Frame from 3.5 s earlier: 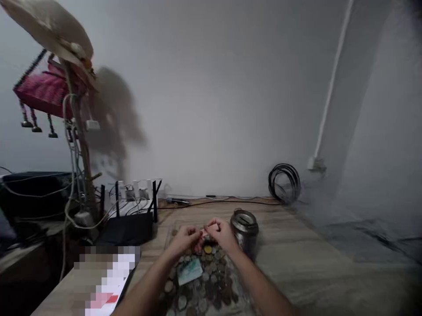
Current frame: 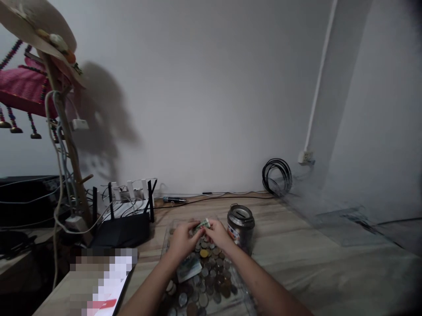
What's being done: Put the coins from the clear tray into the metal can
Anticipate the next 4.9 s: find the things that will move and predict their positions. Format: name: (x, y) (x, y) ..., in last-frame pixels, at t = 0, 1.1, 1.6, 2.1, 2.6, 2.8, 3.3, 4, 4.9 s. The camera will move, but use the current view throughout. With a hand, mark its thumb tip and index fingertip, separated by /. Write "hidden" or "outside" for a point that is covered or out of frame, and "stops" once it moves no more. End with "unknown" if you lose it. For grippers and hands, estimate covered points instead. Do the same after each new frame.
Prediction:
teal banknote: (189, 268) (189, 268) (189, 268) (189, 268) (189, 268) (188, 270) (197, 249) (204, 230) (206, 223)
folded green banknote: (202, 226) (207, 224) (241, 204) (243, 208) hidden hidden hidden hidden hidden
left hand: (201, 229)/(202, 223) (201, 226)/(199, 233) (199, 224)/(198, 229) (198, 227)/(199, 233) (198, 242)/(194, 245) (195, 274)/(192, 260) (199, 236)/(198, 240) (202, 229)/(199, 237) (201, 224)/(201, 238)
right hand: (199, 226)/(201, 229) (203, 224)/(204, 223) (236, 205)/(234, 202) (239, 209)/(238, 205) (237, 203)/(238, 210) (237, 202)/(237, 208) (199, 233)/(198, 238) (202, 227)/(202, 226) (202, 226)/(203, 226)

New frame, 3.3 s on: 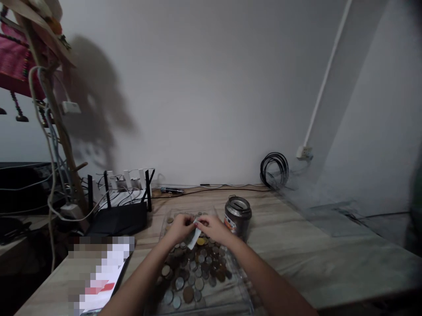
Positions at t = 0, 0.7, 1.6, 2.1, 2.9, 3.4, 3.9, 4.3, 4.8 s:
teal banknote: (194, 237) (202, 220) (205, 213) (241, 196) (203, 209) (240, 193) (237, 195) (239, 194) (237, 197)
left hand: (197, 225)/(196, 229) (200, 219)/(196, 226) (199, 214)/(199, 227) (202, 220)/(201, 228) (200, 219)/(200, 224) (202, 219)/(202, 224) (203, 221)/(202, 228) (205, 222)/(202, 229) (204, 225)/(202, 233)
right hand: (197, 223)/(196, 227) (200, 217)/(200, 215) (200, 215)/(201, 215) (241, 197)/(241, 195) (202, 216)/(197, 208) (237, 194)/(238, 196) (239, 198)/(240, 199) (238, 199)/(239, 200) (239, 202)/(240, 200)

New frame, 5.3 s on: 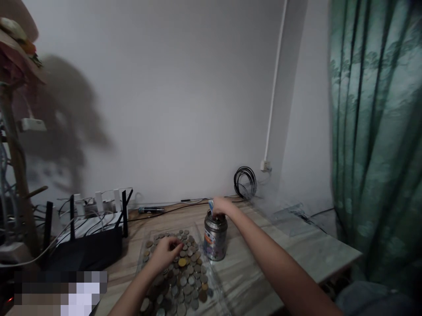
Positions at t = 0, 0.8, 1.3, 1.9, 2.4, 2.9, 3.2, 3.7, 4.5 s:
handful of coins: hidden hidden hidden (174, 247) (175, 254) (173, 255) (171, 255) (169, 256) (168, 253)
left hand: (183, 244)/(183, 251) (182, 243)/(183, 249) (182, 243)/(183, 249) (167, 257)/(172, 248) (169, 252)/(172, 248) (168, 250)/(173, 244) (170, 243)/(174, 242) (174, 239)/(175, 252) (173, 244)/(178, 246)
right hand: (214, 220)/(215, 214) (210, 207)/(207, 204) (221, 214)/(216, 216) (173, 264)/(170, 238) (180, 270)/(173, 254) (176, 284)/(172, 264) (178, 288)/(174, 284) (168, 250)/(166, 249) (216, 212)/(215, 213)

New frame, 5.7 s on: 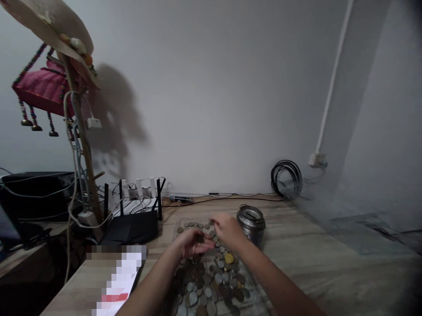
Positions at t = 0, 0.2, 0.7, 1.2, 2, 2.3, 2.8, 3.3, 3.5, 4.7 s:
left hand: (206, 234)/(211, 237) (206, 236)/(211, 237) (209, 232)/(212, 239) (210, 231)/(215, 242) (206, 227)/(210, 235) (203, 226)/(210, 234) (202, 226)/(210, 236) (201, 223)/(210, 232) (202, 222)/(211, 232) (206, 231)/(208, 236)
right hand: (217, 222)/(210, 222) (250, 205)/(245, 204) (237, 204)/(233, 203) (216, 229)/(213, 230) (248, 205)/(246, 203) (205, 239)/(205, 237) (218, 217)/(218, 220) (243, 204)/(243, 204) (217, 222)/(215, 220) (252, 210)/(251, 212)

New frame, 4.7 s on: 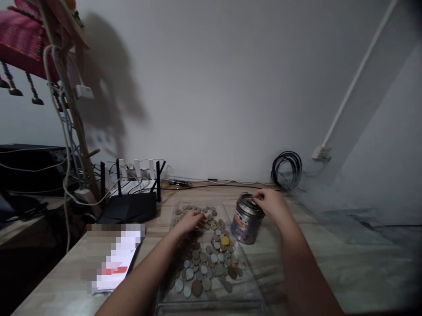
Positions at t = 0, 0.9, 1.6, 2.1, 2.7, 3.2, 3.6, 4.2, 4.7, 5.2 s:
large gold coin: (225, 241) hidden hidden hidden hidden hidden hidden hidden (204, 224) (204, 220)
handful of mixed coins: hidden (216, 249) (225, 249) (198, 219) (198, 224) (195, 226) (200, 223) (199, 221) (197, 226) (196, 229)
left hand: (205, 215)/(206, 220) (201, 214)/(203, 217) (204, 208)/(210, 211) (196, 211)/(201, 208) (196, 212)/(203, 215) (198, 217)/(200, 215) (202, 219)/(204, 216) (204, 214)/(202, 216) (204, 226)/(207, 219) (207, 220)/(207, 214)
right hand: (252, 198)/(251, 200) (222, 270)/(212, 246) (223, 264)/(223, 256) (195, 212)/(196, 218) (197, 226)/(194, 222) (200, 223)/(199, 224) (252, 190)/(250, 193) (207, 212)/(206, 212) (255, 199)/(253, 199) (212, 212)/(212, 211)

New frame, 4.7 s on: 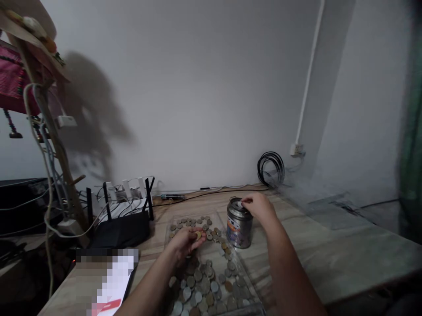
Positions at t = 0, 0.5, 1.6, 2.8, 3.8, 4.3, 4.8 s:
left hand: (199, 237)/(202, 229) (201, 231)/(200, 224) (189, 217)/(200, 222) (195, 248)/(190, 241) (198, 250)/(193, 246) (196, 228)/(205, 239) (193, 232)/(198, 230)
right hand: (243, 201)/(241, 201) (204, 222)/(205, 221) (199, 232)/(198, 230) (202, 259)/(198, 247) (243, 303)/(240, 307) (189, 233)/(189, 233) (208, 208)/(208, 209)

